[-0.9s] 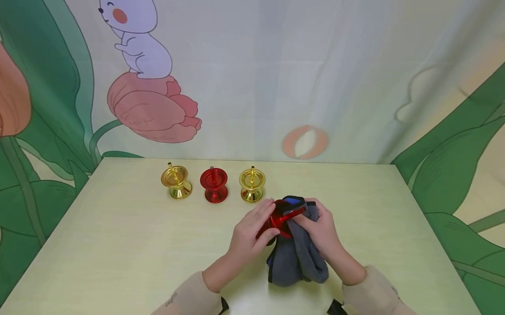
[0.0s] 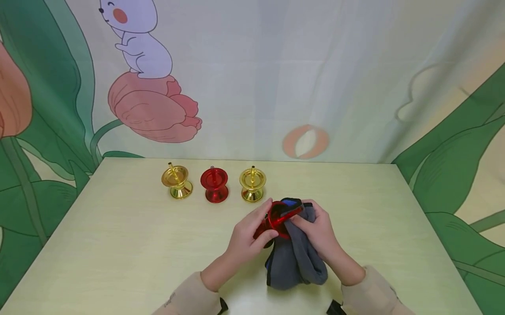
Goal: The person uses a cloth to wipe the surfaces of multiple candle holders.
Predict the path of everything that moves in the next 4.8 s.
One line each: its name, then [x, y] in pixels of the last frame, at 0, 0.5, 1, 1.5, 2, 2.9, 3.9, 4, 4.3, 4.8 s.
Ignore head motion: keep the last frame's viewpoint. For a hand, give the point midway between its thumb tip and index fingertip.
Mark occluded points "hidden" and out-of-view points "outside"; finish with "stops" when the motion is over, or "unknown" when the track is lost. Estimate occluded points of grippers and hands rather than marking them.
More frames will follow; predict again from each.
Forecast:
red candle holder: [275, 222] [277, 225] [278, 238] [275, 230] [264, 215] [276, 227] [279, 233] [278, 234] [280, 224] [277, 222]
gray and blue cloth: [297, 252] [297, 255] [303, 252] [304, 245] [289, 244] [294, 249] [299, 250] [299, 251] [299, 245] [299, 245]
left hand: [274, 212] [282, 219] [283, 225] [277, 215] [263, 200] [272, 206] [278, 212] [277, 212] [271, 207] [275, 206]
right hand: [287, 206] [286, 208] [286, 210] [292, 204] [281, 214] [285, 209] [290, 213] [290, 214] [292, 209] [292, 208]

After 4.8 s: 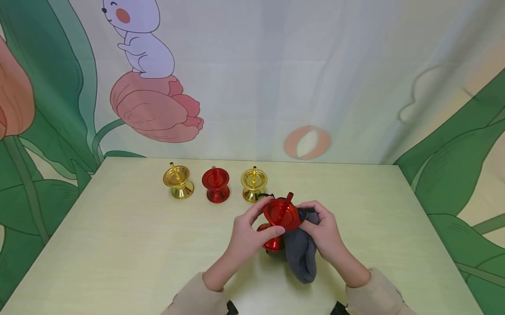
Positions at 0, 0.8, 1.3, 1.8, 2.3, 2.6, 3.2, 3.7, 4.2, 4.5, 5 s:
red candle holder: [279, 222] [283, 218] [281, 228] [282, 218] [281, 215] [287, 221] [289, 217] [287, 211] [289, 197] [292, 193] [293, 190]
gray and blue cloth: [301, 246] [302, 242] [304, 247] [303, 243] [302, 242] [312, 243] [340, 230] [397, 215] [393, 210] [373, 210] [360, 208]
left hand: [276, 207] [274, 204] [278, 210] [272, 202] [280, 203] [287, 206] [286, 201] [285, 197] [286, 186] [289, 183] [290, 180]
right hand: [293, 209] [296, 207] [294, 211] [296, 208] [296, 209] [302, 208] [338, 198] [387, 181] [374, 177] [355, 178] [343, 178]

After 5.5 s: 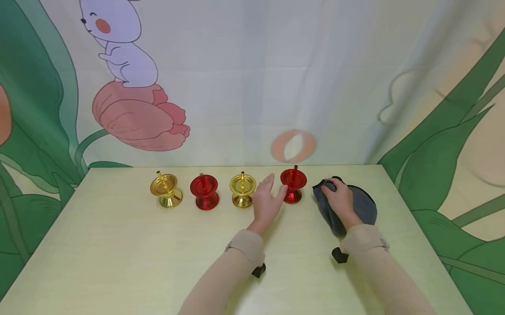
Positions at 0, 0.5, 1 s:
left hand: [277, 178] [291, 182] [290, 185]

